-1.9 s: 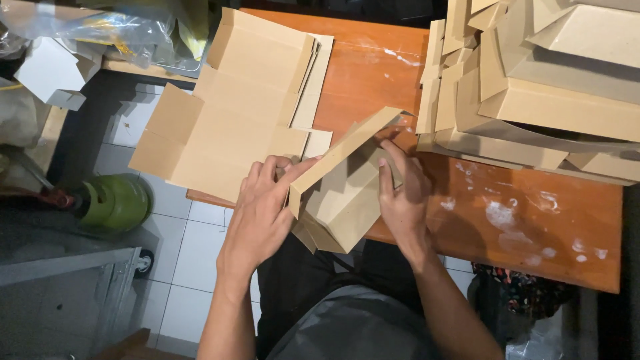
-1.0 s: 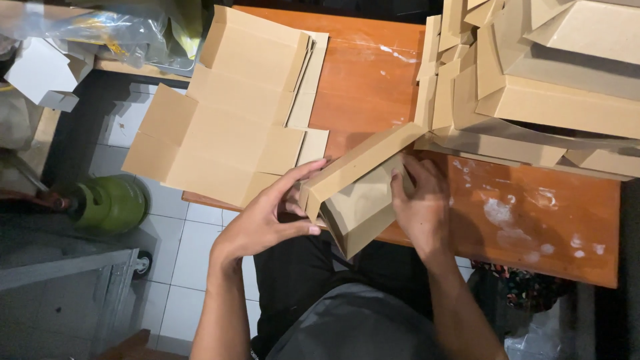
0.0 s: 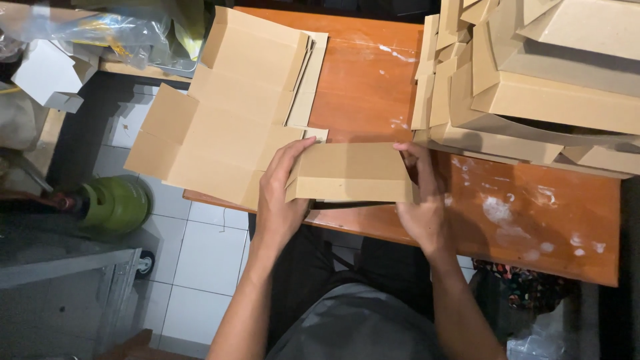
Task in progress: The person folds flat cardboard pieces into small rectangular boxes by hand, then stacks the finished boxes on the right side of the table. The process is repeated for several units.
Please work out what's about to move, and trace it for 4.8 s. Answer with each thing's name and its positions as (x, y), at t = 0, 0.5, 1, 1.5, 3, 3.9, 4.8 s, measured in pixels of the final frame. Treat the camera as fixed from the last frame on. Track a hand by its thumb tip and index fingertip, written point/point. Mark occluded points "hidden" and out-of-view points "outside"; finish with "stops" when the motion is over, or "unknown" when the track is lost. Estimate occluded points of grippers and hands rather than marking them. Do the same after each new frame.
small brown cardboard box with lid: (352, 175) (354, 178) (347, 172) (345, 154) (337, 148) (336, 146) (334, 154)
left hand: (317, 179)/(315, 138) (318, 186)/(302, 142) (297, 163)/(298, 146) (294, 125)/(305, 116) (303, 98)/(306, 97) (300, 97)/(307, 90) (307, 153)/(300, 112)
right hand: (398, 174)/(397, 144) (399, 174)/(402, 147) (397, 173)/(399, 146) (394, 170)/(399, 143) (386, 160)/(393, 141) (387, 154)/(391, 132) (379, 178)/(394, 140)

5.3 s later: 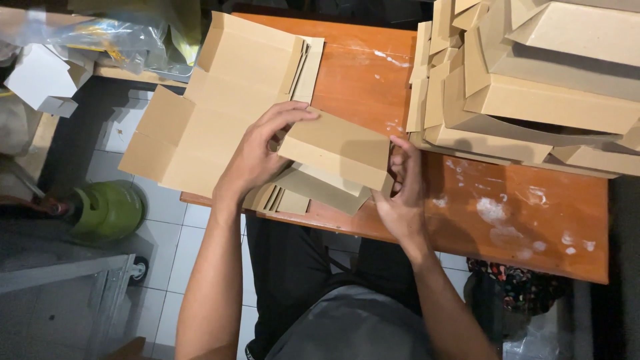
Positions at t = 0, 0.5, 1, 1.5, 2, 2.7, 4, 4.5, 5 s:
small brown cardboard box with lid: (333, 157) (330, 154) (332, 149) (336, 149) (334, 148) (332, 144) (340, 140) stops
left hand: (306, 149)/(311, 107) (302, 143)/(311, 116) (307, 138)/(309, 116) (295, 186)/(310, 120) (293, 186)/(311, 111) (301, 182)/(314, 112) (307, 162)/(306, 113) (306, 164)/(293, 127) (321, 166)/(320, 129)
right hand: (374, 182)/(395, 140) (371, 179)/(398, 148) (375, 179)/(402, 146) (380, 166)/(376, 147) (373, 175)/(374, 146) (362, 187)/(373, 148) (361, 182)/(366, 160) (373, 179)/(387, 152) (359, 186)/(383, 157)

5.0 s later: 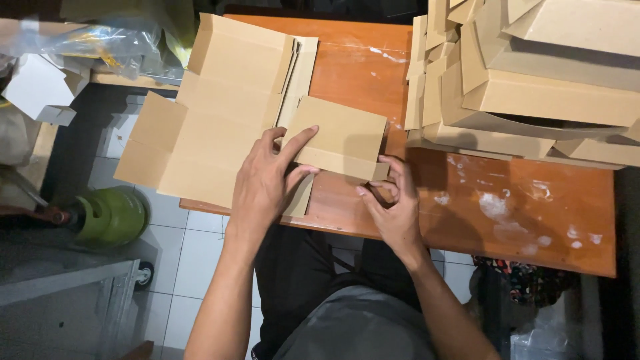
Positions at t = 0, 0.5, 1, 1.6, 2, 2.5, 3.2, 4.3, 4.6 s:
left hand: (317, 170)/(315, 132) (325, 157)/(316, 116) (298, 151)/(299, 118) (288, 138)/(289, 111) (285, 128)/(290, 108) (293, 139)/(295, 111) (298, 201)/(300, 111) (307, 158)/(300, 126) (307, 154)/(315, 117)
right hand: (358, 188)/(381, 158) (392, 173)/(388, 158) (390, 163)/(399, 149) (376, 162)/(388, 150) (381, 162)/(387, 148) (389, 157)/(389, 150) (377, 158)/(386, 152) (373, 164)/(382, 142) (372, 164)/(382, 143)

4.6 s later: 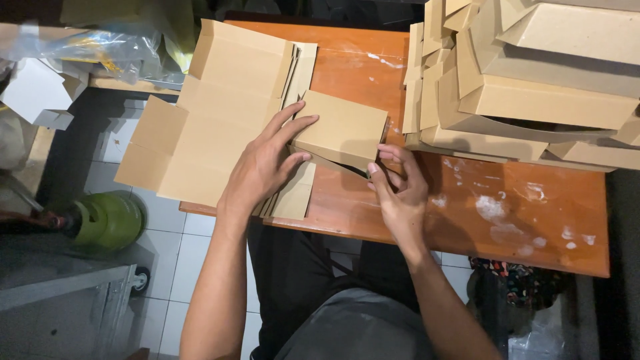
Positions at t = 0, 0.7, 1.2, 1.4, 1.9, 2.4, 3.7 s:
small brown cardboard box with lid: (338, 131) (339, 126) (340, 126) (339, 124) (340, 125) (342, 128) (351, 144)
left hand: (308, 156)/(316, 120) (311, 155)/(319, 115) (311, 154)/(320, 116) (310, 153)/(319, 113) (310, 151)/(320, 115) (310, 151)/(311, 110) (315, 171)/(308, 149)
right hand: (372, 166)/(382, 146) (371, 159)/(385, 138) (376, 158)/(381, 143) (374, 160)/(382, 139) (372, 165)/(388, 142) (367, 168)/(370, 148) (387, 180)/(392, 163)

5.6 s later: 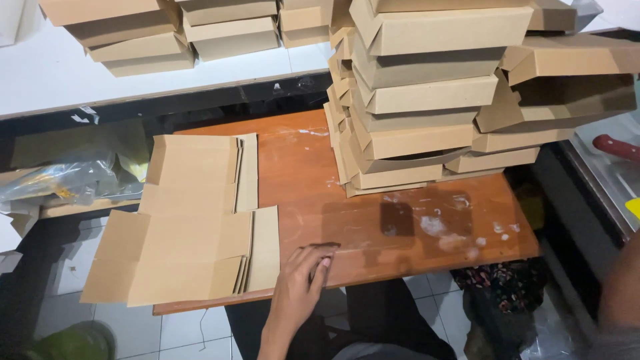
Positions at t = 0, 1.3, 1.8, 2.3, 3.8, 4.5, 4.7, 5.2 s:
creased brown cardboard box blank: (180, 222) (180, 222) (180, 222) (180, 222) (171, 230) (280, 230) (278, 226) (283, 223)
left hand: (329, 261)/(339, 255) (327, 258)/(336, 253) (322, 263)/(332, 257) (120, 264)/(91, 252) (84, 269)/(83, 276) (200, 314)/(197, 308) (233, 311)/(242, 294) (303, 313)/(284, 276)

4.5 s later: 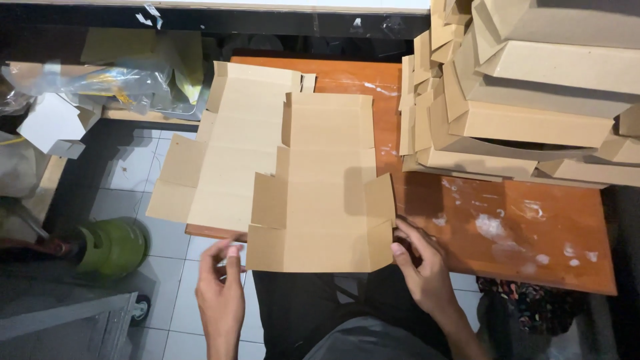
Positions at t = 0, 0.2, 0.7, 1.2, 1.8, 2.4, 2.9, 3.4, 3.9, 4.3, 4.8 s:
creased brown cardboard box blank: (325, 185) (326, 181) (329, 178) (331, 179) (333, 175) (332, 178) (337, 185) (337, 186) (337, 194) (312, 175) (336, 201)
left hand: (233, 249)/(230, 241) (266, 256)/(277, 240) (333, 276)/(321, 233) (309, 235)/(312, 216) (312, 209)/(298, 179) (314, 225)/(302, 210) (282, 187)/(285, 189) (299, 156)/(294, 148) (307, 172)/(303, 159) (274, 166)/(275, 152) (282, 176)/(283, 154)
right hand: (396, 243)/(393, 219) (381, 258)/(377, 221) (349, 269)/(343, 225) (357, 237)/(356, 232) (352, 216)/(362, 180) (348, 228)/(351, 211) (359, 201)/(362, 198) (389, 187)/(393, 167) (368, 194)/(360, 182) (395, 183)/(380, 174) (392, 172)/(368, 170)

